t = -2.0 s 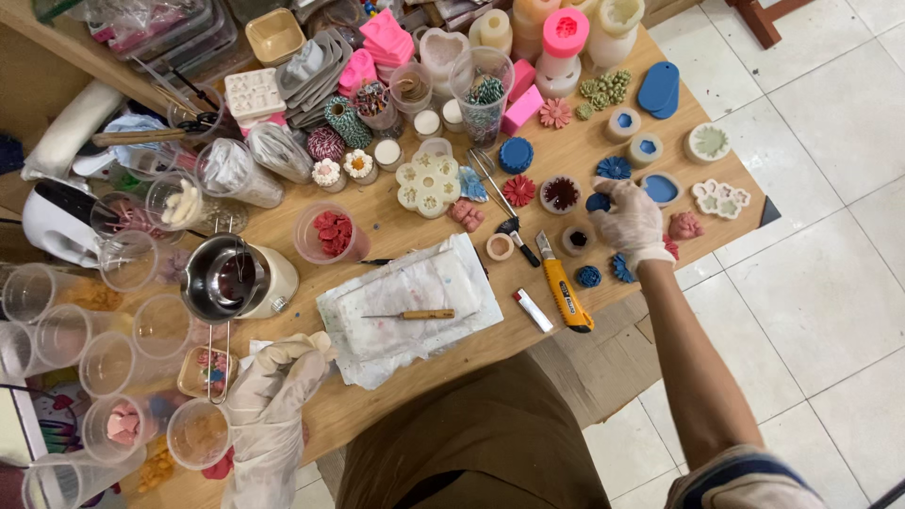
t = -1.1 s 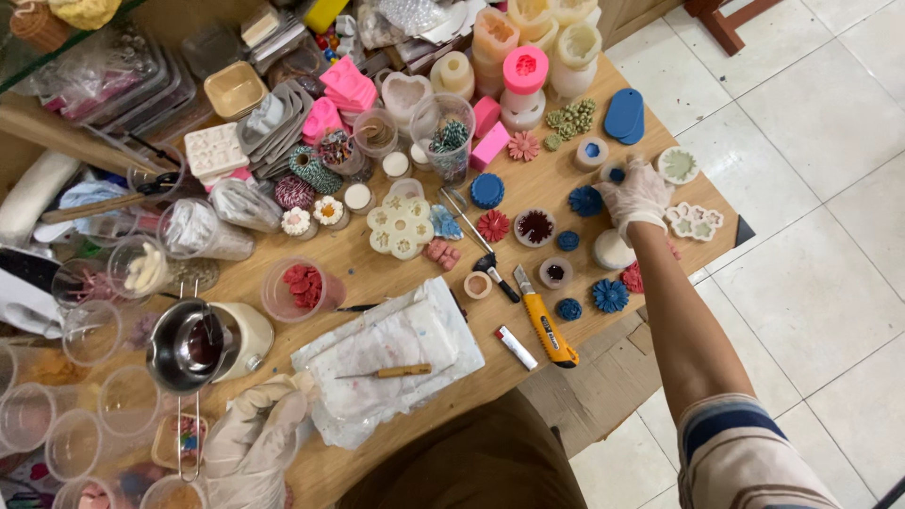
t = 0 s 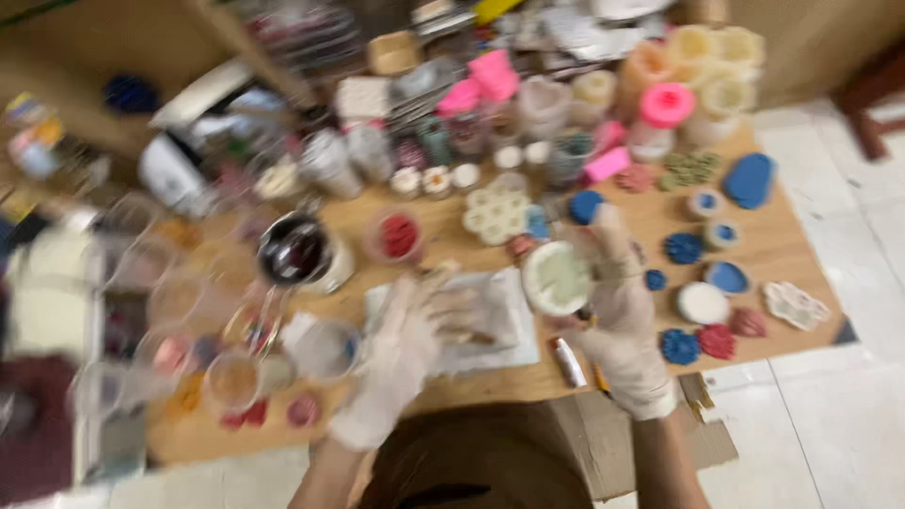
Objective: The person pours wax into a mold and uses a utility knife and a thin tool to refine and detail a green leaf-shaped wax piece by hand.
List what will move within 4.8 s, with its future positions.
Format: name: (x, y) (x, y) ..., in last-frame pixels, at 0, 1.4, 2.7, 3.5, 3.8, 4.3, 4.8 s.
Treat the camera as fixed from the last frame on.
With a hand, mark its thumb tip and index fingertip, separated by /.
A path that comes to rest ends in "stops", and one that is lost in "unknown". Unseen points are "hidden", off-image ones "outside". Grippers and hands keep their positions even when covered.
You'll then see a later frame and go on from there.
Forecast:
round white mold with green wax leaf: (557, 277) outside outside (166, 449) (166, 454) (241, 419) (359, 418)
clear plastic cup of green wax scraps: (276, 372) (276, 372) (192, 410) (436, 227) (424, 242) (416, 245) (416, 245)
left hand: (400, 279)/(457, 268) outside outside (90, 445)/(159, 400) (93, 436)/(166, 389) (187, 393)/(255, 360) (322, 379)/(357, 371)
right hand: (554, 318)/(607, 210) (250, 405)/(242, 385) (182, 453)/(190, 448) (447, 265)/(443, 246) (449, 262)/(444, 251) (426, 359)/(440, 319) (354, 478)/(349, 367)

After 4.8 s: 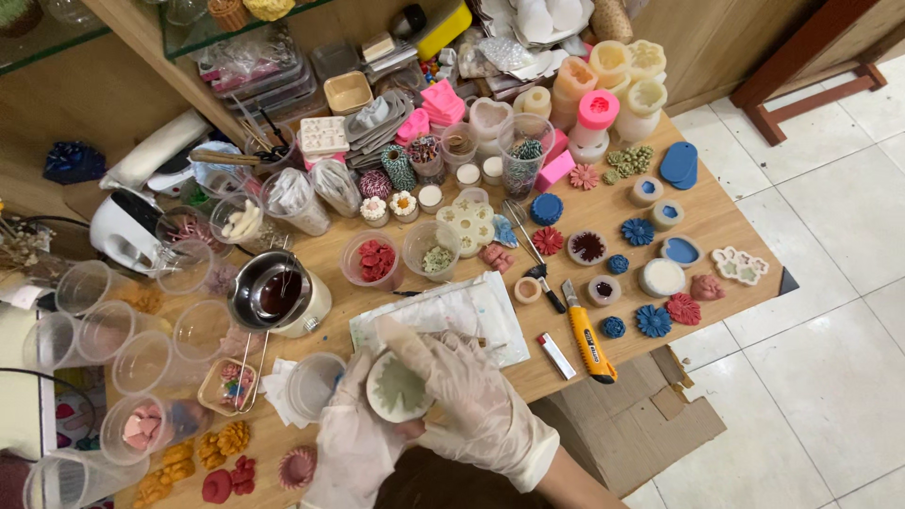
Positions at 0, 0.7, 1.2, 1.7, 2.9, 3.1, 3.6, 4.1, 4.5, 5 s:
round white mold with green wax leaf: (400, 386) (463, 301) (454, 301) stops
small round peach silicone mold: (527, 290) (527, 290) (461, 327) (395, 363) (397, 342) (397, 342) (392, 343) (393, 330) stops
steel melting pot with wire handle: (270, 290) (270, 290) (270, 290) (270, 290) (249, 285) (244, 286) (287, 299) (319, 305) (329, 304) (342, 302)
metal stirring spoon: (284, 284) (284, 284) (284, 284) (284, 284) (257, 280) (255, 278) (300, 292) (329, 302) (359, 306) (348, 299)
wooden-handled awl: (437, 334) (437, 334) (437, 334) (437, 334) (437, 334) (441, 321) (425, 298) (434, 312) (441, 324) (441, 324)
left hand: (360, 356)/(392, 347) (266, 377)/(313, 354) (236, 388)/(287, 361) (244, 379)/(239, 359) (263, 354)/(254, 358) (260, 366)/(254, 372) (290, 390)/(274, 399) (309, 398)/(286, 404) (320, 393)/(297, 401) (331, 386)/(306, 392)
right hand: (406, 433)/(397, 324) (460, 330)/(467, 257) (522, 296)/(521, 277) (404, 388)/(381, 341) (442, 336)/(429, 316) (440, 334)/(433, 313) (399, 361)/(397, 316) (371, 315)/(382, 295) (388, 308)/(406, 293) (383, 285)/(378, 286)

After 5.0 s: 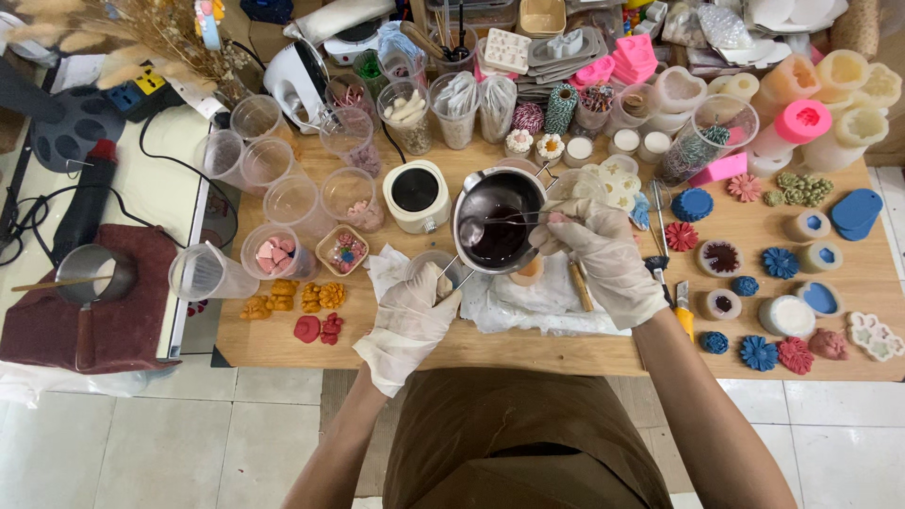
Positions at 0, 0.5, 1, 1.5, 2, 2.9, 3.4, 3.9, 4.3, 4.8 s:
steel melting pot with wire handle: (501, 221) (509, 222) (514, 222) stops
metal stirring spoon: (506, 221) (537, 212) (545, 212) stops
left hand: (458, 294)/(436, 289) (464, 290)/(448, 291) stops
right hand: (554, 220)/(545, 219) (599, 233)/(588, 234) (611, 238)/(600, 237) (611, 242)/(600, 240) (616, 240)/(604, 240) (614, 243)/(605, 242) (615, 244)/(604, 241) (612, 243)/(597, 240) stops

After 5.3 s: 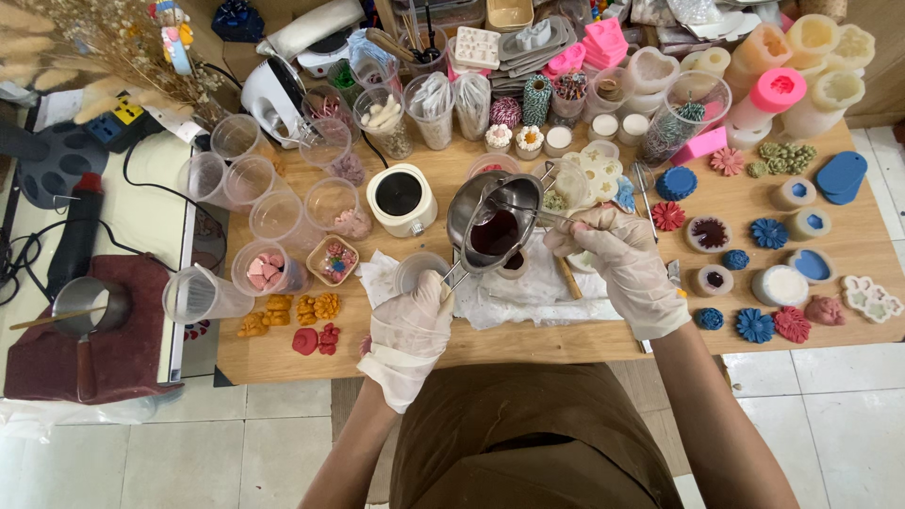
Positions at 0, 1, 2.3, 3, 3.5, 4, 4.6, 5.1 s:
small round peach silicone mold: (512, 262) (512, 262) (540, 244) (746, 197) (741, 169) (751, 163) (732, 186) (732, 186)
steel melting pot with wire handle: (492, 218) (455, 221) (422, 225) (447, 192) (432, 189) (438, 182) (447, 181) (391, 201)
metal stirring spoon: (519, 209) (487, 218) (435, 231) (461, 196) (444, 194) (450, 188) (461, 185) (400, 204)
left hand: (446, 294)/(433, 298) (437, 297)/(421, 308) (414, 312)/(401, 316) (436, 285)/(423, 283) (420, 275)/(405, 280) (426, 270)/(410, 276) (435, 273)/(423, 270) (391, 290)/(384, 288)
right hand: (581, 229)/(571, 232) (513, 206)/(507, 216) (530, 271)/(536, 226) (719, 216)/(750, 182) (726, 182)/(751, 159) (736, 182)/(775, 146) (855, 315)/(841, 309) (701, 302)/(702, 280)

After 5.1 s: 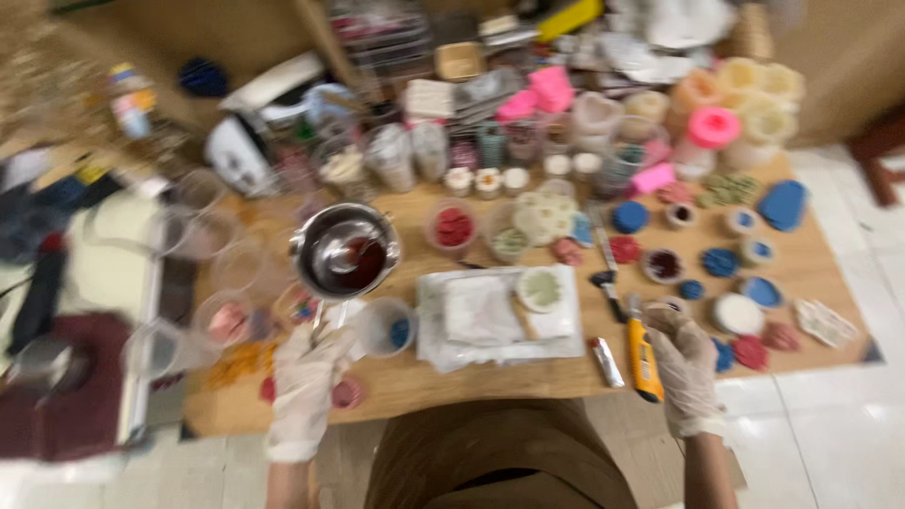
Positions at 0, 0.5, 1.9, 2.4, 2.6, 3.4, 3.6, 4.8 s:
round white mold with green wax leaf: (540, 288) (540, 288) (542, 296) (413, 326) (356, 348) (373, 345) (370, 362) (404, 310)
clear plastic cup of green wax scraps: (509, 235) (509, 235) (509, 235) (509, 235) (509, 235) (509, 235) (507, 236) (438, 318)
yellow utility knife: (643, 355) (643, 355) (643, 355) (643, 355) (639, 332) (556, 223) (535, 209) (566, 274)
left hand: (346, 336)/(340, 334) (337, 306)/(327, 314) (384, 314)/(370, 295) (394, 320)/(415, 299) (316, 327)/(357, 304) (333, 323)/(374, 301) (328, 336)/(372, 314) (342, 303)/(380, 269)
right hand: (648, 333)/(648, 311) (606, 328)/(603, 310) (528, 330)/(548, 274) (478, 335)/(501, 279) (614, 342)/(633, 317) (535, 240)/(549, 238) (523, 233)/(538, 227) (532, 333)/(523, 272)

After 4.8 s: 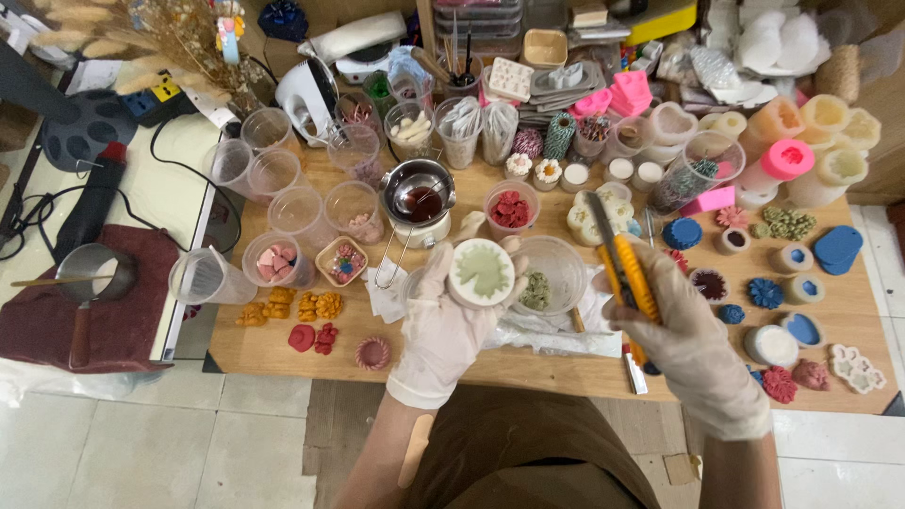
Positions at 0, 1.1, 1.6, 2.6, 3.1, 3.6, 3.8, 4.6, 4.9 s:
round white mold with green wax leaf: (481, 271) (518, 249) (516, 249) (525, 252) (521, 251) (529, 256) (529, 256) (524, 258) (535, 254)
yellow utility knife: (626, 271) (591, 313) (589, 300) (573, 315) (569, 309) (568, 304) (566, 297) (574, 288) (625, 301)
left hand: (438, 248)/(477, 223) (481, 215)/(528, 215) (481, 213)/(527, 218) (488, 228)/(530, 214) (481, 227)/(523, 212) (493, 226)/(526, 206) (494, 226)/(523, 205) (490, 235)/(516, 211) (526, 230)/(540, 211)
right hand: (614, 313)/(612, 253) (591, 347)/(586, 284) (589, 332)/(591, 283) (574, 345)/(577, 296) (571, 345)/(574, 286) (572, 336)/(574, 284) (568, 330)/(571, 274) (569, 321)/(581, 269) (617, 328)/(627, 266)

